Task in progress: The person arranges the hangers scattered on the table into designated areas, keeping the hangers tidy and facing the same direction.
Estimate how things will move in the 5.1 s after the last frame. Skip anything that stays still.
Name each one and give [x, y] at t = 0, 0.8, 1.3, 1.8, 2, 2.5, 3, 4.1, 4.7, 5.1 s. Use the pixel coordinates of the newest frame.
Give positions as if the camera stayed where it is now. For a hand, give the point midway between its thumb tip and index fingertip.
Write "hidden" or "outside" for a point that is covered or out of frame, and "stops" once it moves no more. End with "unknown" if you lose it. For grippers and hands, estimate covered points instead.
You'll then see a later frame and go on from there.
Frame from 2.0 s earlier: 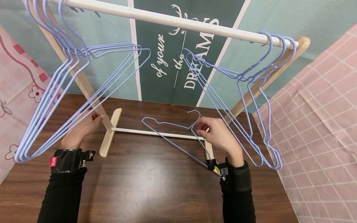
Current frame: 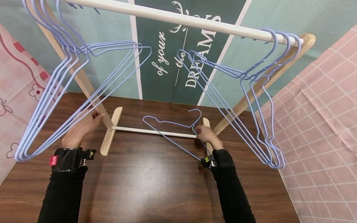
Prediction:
light blue wire hanger: [186, 136] [186, 137] [187, 137] [183, 137] [182, 136] [180, 136] [182, 132] [182, 126] [193, 117] [199, 114]
right hand: [200, 134] [202, 136] [203, 136] [199, 136] [197, 136] [194, 136] [194, 136] [199, 129] [208, 120] [215, 116]

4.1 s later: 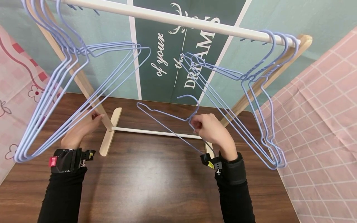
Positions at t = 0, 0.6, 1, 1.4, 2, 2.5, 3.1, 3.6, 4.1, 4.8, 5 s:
light blue wire hanger: [182, 126] [192, 118] [199, 114] [208, 107] [220, 95] [229, 85] [225, 92] [224, 95] [226, 95] [223, 94] [223, 94]
right hand: [199, 129] [207, 121] [215, 116] [226, 109] [240, 98] [249, 90] [245, 92] [244, 95] [245, 96] [247, 98] [244, 100]

